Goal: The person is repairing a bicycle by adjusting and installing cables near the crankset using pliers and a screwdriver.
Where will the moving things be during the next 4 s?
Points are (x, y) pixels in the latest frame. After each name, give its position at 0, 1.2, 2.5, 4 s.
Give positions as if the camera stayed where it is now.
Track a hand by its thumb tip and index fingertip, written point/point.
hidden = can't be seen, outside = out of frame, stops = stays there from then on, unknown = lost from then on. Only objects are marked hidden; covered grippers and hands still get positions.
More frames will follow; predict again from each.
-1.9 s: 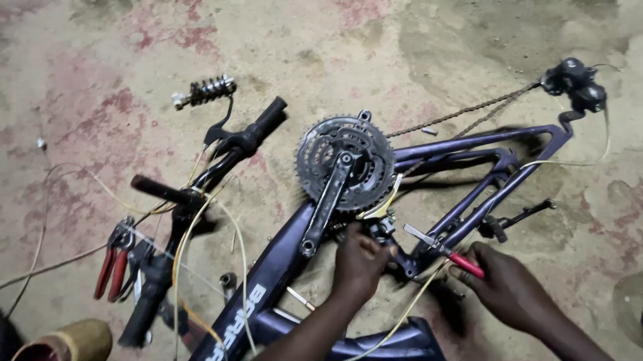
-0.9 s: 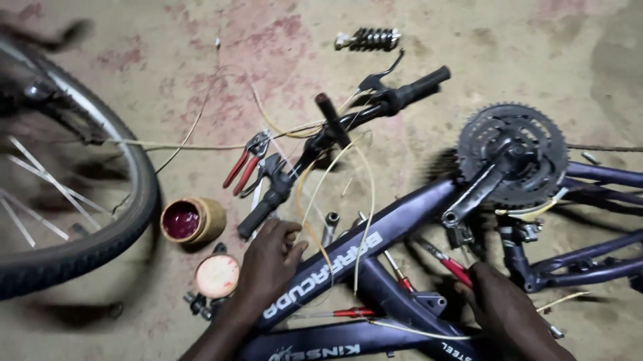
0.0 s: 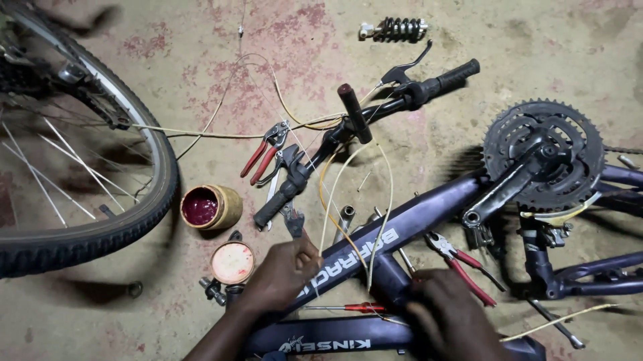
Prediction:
screwdriver with translucent dark red handle: (408, 263) (408, 263) (457, 306) hidden
left hand: (317, 268)/(315, 269) (307, 231)/(316, 196) (394, 281)/(403, 261) (391, 216)/(395, 217)
right hand: (409, 309)/(412, 291) (445, 273)/(442, 271) (490, 328)/(493, 339) (498, 305)/(504, 306)

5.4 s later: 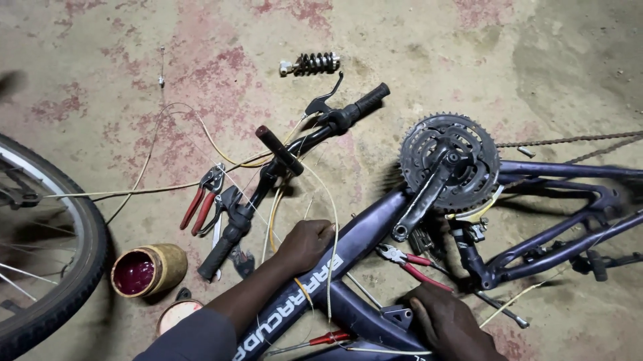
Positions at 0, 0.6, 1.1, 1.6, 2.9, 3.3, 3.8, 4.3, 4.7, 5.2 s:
left hand: (332, 230)/(321, 246) (330, 232)/(324, 244) (329, 230)/(319, 246) (330, 232)/(323, 248) (356, 215)/(352, 220) (357, 212)/(355, 219) (358, 212)/(350, 226) (359, 209)/(351, 226) (360, 207)/(348, 230) (350, 217)/(349, 219)
right hand: (413, 303)/(408, 305) (391, 327)/(395, 307) (392, 326)/(396, 309) (452, 251)/(455, 244) (450, 218)/(455, 208) stops

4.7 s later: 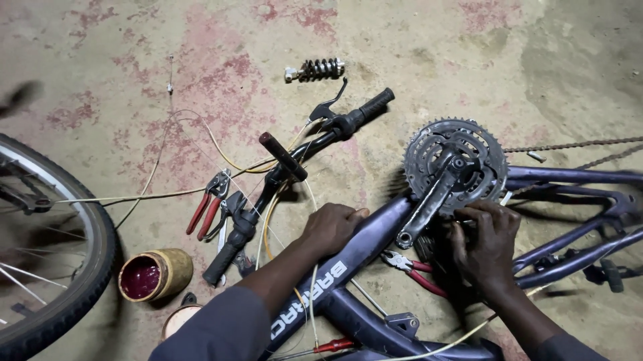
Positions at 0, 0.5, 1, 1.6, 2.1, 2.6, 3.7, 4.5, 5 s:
left hand: (363, 210)/(352, 232) (353, 219)/(353, 221) (355, 219)/(356, 221) (357, 219)/(362, 207) (332, 270)/(332, 265) (335, 290)/(340, 281) (355, 306)/(355, 300) stops
right hand: (456, 224)/(461, 215) (454, 222)/(459, 214) (450, 224)/(457, 214) (450, 223)/(457, 212) (414, 250)/(424, 211) (418, 225)/(422, 189) (362, 205)/(394, 153) (412, 176)/(415, 133) (388, 157)/(407, 115)

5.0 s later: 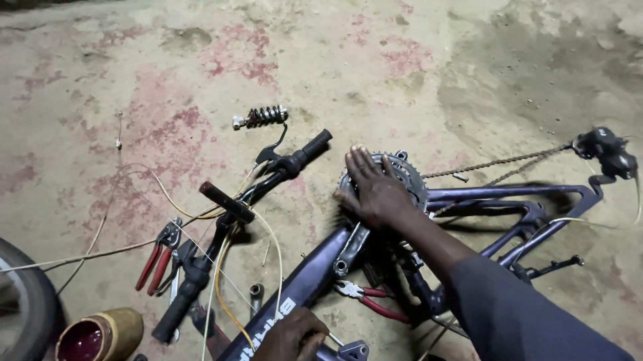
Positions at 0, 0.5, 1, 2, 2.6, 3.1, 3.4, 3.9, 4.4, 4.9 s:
long screwdriver with bright red handle: outside outside outside outside outside outside outside (341, 340) (350, 325) (505, 277)
screwdriver with translucent dark red handle: (336, 341) (336, 341) (336, 341) (336, 341) (336, 341) (326, 310) (337, 329) (338, 319) (355, 322) (374, 326)
left hand: (321, 339)/(320, 338) (377, 244)/(361, 197) (342, 201)/(339, 206) (266, 246)/(269, 243) (245, 304)/(243, 303) outside outside (360, 247)/(376, 244) (357, 235)/(377, 241) (371, 240)/(361, 210)
right hand: (336, 192)/(350, 153) (407, 229)/(423, 186) (398, 168)/(402, 175) (380, 336)/(387, 338) (349, 326)/(354, 316) (343, 325)/(348, 320) (353, 309)/(356, 312) (359, 347)/(351, 322) (375, 313)/(374, 304) (530, 315)/(515, 292)

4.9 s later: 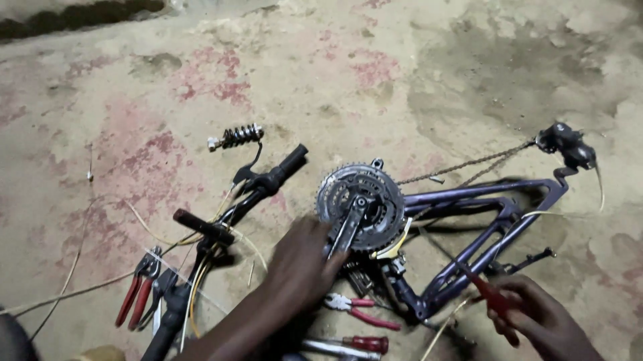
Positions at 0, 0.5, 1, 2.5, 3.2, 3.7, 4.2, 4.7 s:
long screwdriver with bright red handle: (474, 279) (418, 209) (416, 199) (446, 254) (438, 248) (445, 259) (443, 262) (439, 271)
left hand: (342, 254)/(331, 224) (358, 227)/(370, 193) (355, 227)/(369, 191) (364, 231)/(367, 190) (363, 232)/(367, 194) (364, 224)/(368, 191) (363, 220)/(369, 194) (360, 217)/(371, 194)
right hand: (506, 312)/(491, 290) (434, 239)/(428, 214) (444, 235)/(433, 207) (469, 300)/(461, 272) (449, 289)/(447, 265) (457, 303)/(454, 275) (459, 307)/(456, 279) (466, 321)/(450, 287)

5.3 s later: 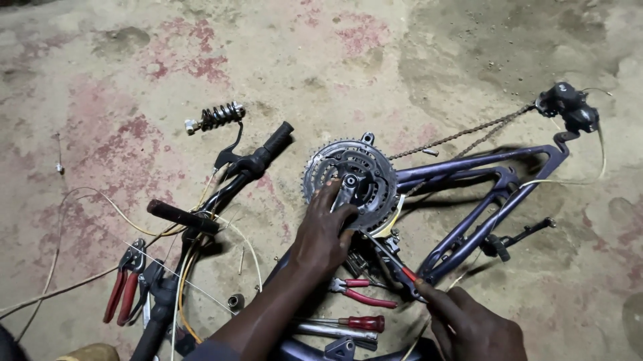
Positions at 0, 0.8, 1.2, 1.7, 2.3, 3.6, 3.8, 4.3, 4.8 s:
left hand: (344, 234)/(354, 215) (346, 234)/(353, 226) (348, 234)/(353, 225) (347, 233)/(357, 217) (348, 232)/(356, 217) (347, 231)/(355, 219) (347, 232)/(351, 227) stops
right hand: (438, 323)/(422, 287) (433, 318)/(418, 283) (438, 325)/(418, 288) (427, 330)/(410, 287) (415, 341)/(408, 286) (423, 331)/(405, 277) (423, 334)/(408, 280) (428, 333)/(410, 278) (435, 328)/(411, 279)

